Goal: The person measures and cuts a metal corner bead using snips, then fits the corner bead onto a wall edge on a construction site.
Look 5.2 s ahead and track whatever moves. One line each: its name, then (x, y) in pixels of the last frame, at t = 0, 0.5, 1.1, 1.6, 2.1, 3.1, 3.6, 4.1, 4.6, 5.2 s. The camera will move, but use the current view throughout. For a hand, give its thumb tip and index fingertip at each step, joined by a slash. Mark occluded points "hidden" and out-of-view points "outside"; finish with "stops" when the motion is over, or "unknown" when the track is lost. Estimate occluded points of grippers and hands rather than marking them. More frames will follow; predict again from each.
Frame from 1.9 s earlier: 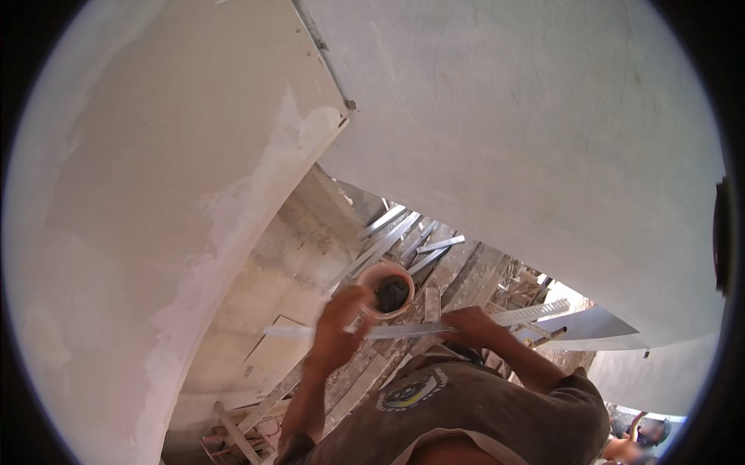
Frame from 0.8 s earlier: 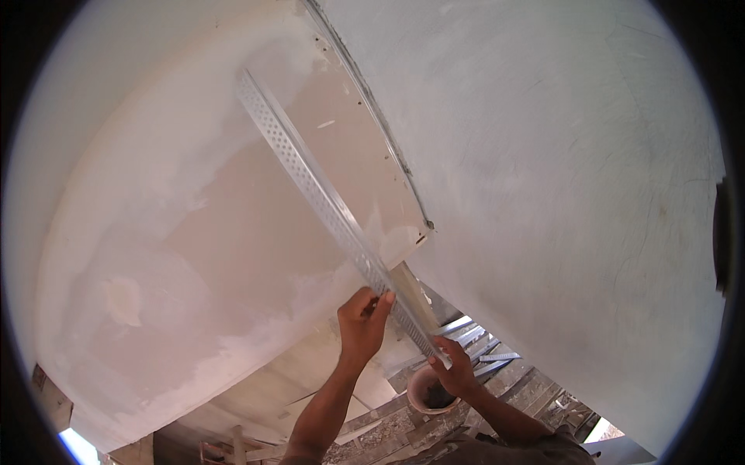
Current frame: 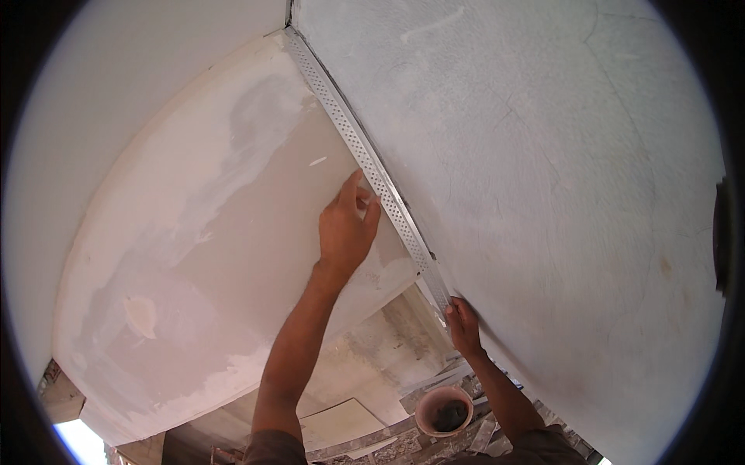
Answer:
long perforated metal corner bead: (380, 184) (380, 187) (380, 181) (378, 173) (375, 167) (397, 205) (399, 205) (398, 203) (386, 176) (383, 173)
left hand: (377, 204)/(362, 176) (361, 160)/(351, 120) (365, 156)/(354, 115) (362, 150)/(353, 114) (349, 135)/(336, 99) (355, 137)/(344, 96) (354, 137)/(336, 92) (355, 137)/(334, 90) (360, 138)/(337, 95) (362, 141)/(339, 98)
right hand: (448, 309)/(446, 303) (440, 329)/(449, 308) (447, 304)/(442, 306) (449, 301)/(444, 301) (448, 302)/(443, 304) (440, 296)/(431, 295) (438, 286)/(434, 288) (441, 280)/(438, 284) (444, 280)/(437, 284) (446, 293)/(437, 291)

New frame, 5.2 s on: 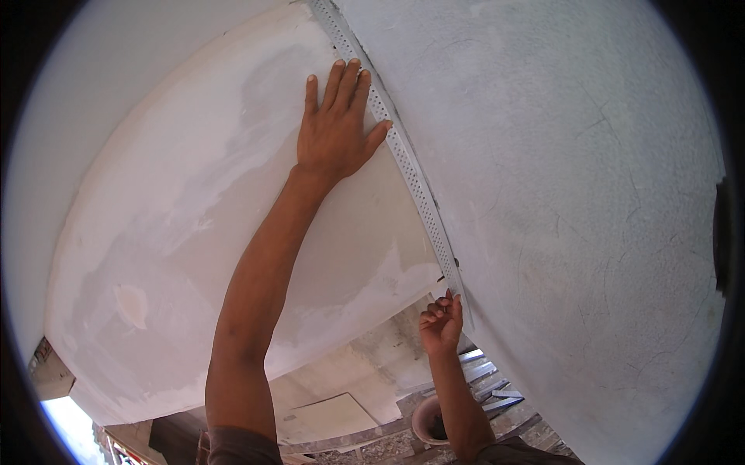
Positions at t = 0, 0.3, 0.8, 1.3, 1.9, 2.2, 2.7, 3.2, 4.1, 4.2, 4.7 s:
long perforated metal corner bead: (406, 160) (406, 160) (402, 160) (338, 341) outside outside outside outside outside outside outside
short perforated metal corner bead: hidden hidden hidden (491, 381) (491, 381) (491, 381) (491, 381) (491, 381) (477, 417) (465, 424) (467, 205)
left hand: (388, 122)/(366, 73) (387, 121)/(365, 73) (379, 119)/(360, 72) (265, 271)/(271, 235) outside/(162, 448) outside outside outside outside outside outside
right hand: (459, 296)/(450, 294) (458, 294)/(453, 297) (455, 292)/(450, 294) (424, 399)/(419, 403) outside outside (499, 422)/(497, 421) (479, 402)/(482, 394) (481, 464)/(483, 462) outside (495, 341)/(498, 328)

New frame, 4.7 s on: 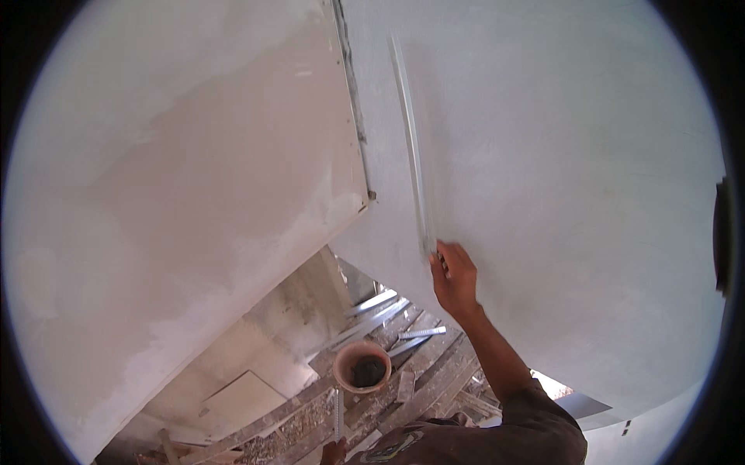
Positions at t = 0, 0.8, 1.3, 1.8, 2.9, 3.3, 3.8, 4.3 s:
long perforated metal corner bead: (339, 428) (341, 442) (345, 449) outside outside outside outside outside
short perforated metal corner bead: (414, 145) (372, 61) (416, 268) (428, 363) (408, 346) (408, 346) hidden hidden
left hand: (350, 444)/(342, 445) (348, 446)/(346, 448) (351, 452)/(354, 461) outside outside outside outside outside
right hand: (434, 256)/(436, 245) (387, 105)/(394, 105) (409, 196)/(414, 191) (455, 393)/(455, 390) (242, 311)/(246, 285) (207, 290)/(212, 263) (187, 304)/(196, 279) (118, 361)/(118, 345)

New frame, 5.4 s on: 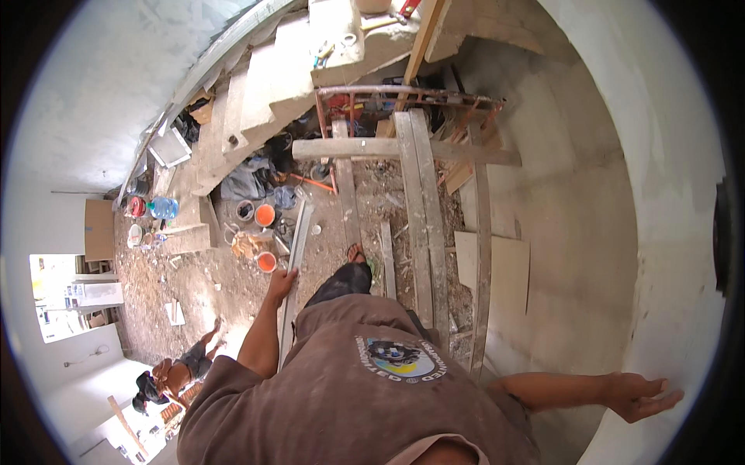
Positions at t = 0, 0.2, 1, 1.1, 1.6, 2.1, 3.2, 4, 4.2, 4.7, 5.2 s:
long perforated metal corner bead: (293, 270) (280, 260) (298, 141) (296, 139) (296, 124) (258, 111) (277, 156) (265, 143) (273, 147) (306, 205) (472, 315)
red-handled tin snips: hidden hidden hidden hidden hidden outside (271, 116) (250, 138) (254, 144) (280, 180) (277, 252)
left hand: (295, 270)/(296, 280) (282, 255)/(284, 266) (299, 142)/(304, 150) (297, 140)/(301, 148) (297, 123)/(303, 136) (270, 102)/(270, 116) (284, 140)/(290, 148) (271, 123)/(274, 138) (276, 126)/(279, 141) (307, 173)/(309, 194) (480, 325)/(448, 340)
right hand: (669, 381)/(676, 387) (658, 266)/(661, 244) outside outside outside outside (276, 113)/(280, 137) (220, 152)/(231, 155) (226, 155)/(237, 157) (267, 197)/(282, 190) (284, 260)/(296, 249)

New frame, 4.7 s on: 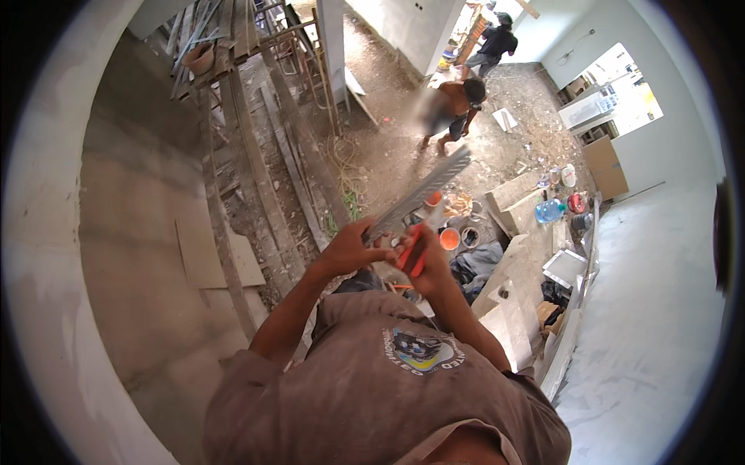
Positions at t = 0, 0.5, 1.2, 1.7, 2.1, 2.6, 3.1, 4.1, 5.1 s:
long perforated metal corner bead: (382, 224) (204, 169) (67, 181) (74, 187) (86, 123) (111, 50) (125, 21) (120, 21) outside
red-handled tin snips: (419, 242) (399, 180) (383, 146) (353, 114) (349, 99) (349, 82) (325, 57) (252, 12) outside
left hand: (391, 253)/(384, 237) (194, 160)/(220, 147) (30, 178)/(52, 154) (33, 185)/(51, 173) (50, 111)/(63, 116) (103, 38)/(107, 47) (121, 10)/(121, 18) (120, 18)/(121, 24) outside
right hand: (425, 221)/(413, 232) (390, 174)/(383, 188) (373, 148)/(378, 164) (343, 117)/(353, 128) (341, 101)/(346, 110) (342, 84)/(352, 89) (319, 58)/(324, 63) (249, 16)/(252, 18) (184, 0)/(187, 1)

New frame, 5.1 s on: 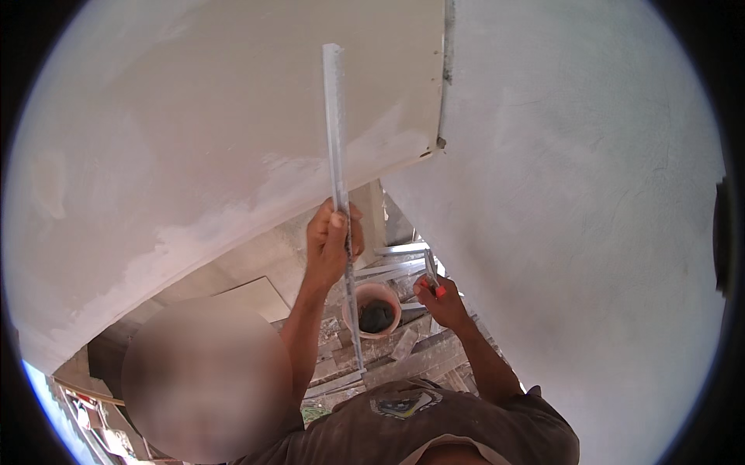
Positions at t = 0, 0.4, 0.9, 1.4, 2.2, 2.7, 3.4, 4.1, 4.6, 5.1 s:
long perforated metal corner bead: (342, 209) (394, 207) (284, 306) (283, 314) (279, 321) (279, 322) (277, 318) (276, 321) (275, 334) (308, 354)
red-handled tin snips: (434, 279) (437, 277) (421, 296) (415, 326) (411, 334) (408, 337) (408, 342) (410, 347) (412, 333) (403, 327)
left hand: (328, 211)/(356, 220) (394, 204)/(413, 222) (310, 296)/(303, 301) (306, 315)/(299, 317) (304, 324)/(297, 324) (302, 325)/(295, 325) (300, 325)/(291, 323) (299, 327)/(290, 323) (327, 337)/(312, 334) (344, 323)/(331, 332)
right hand: (416, 290)/(420, 293) (416, 283)/(419, 284) (418, 306)/(423, 303) (417, 332)/(423, 327) (415, 342)/(420, 337) (411, 345)/(420, 341) (408, 351)/(418, 346) (406, 356)/(417, 351) (413, 340)/(420, 330) (395, 335)/(402, 338)

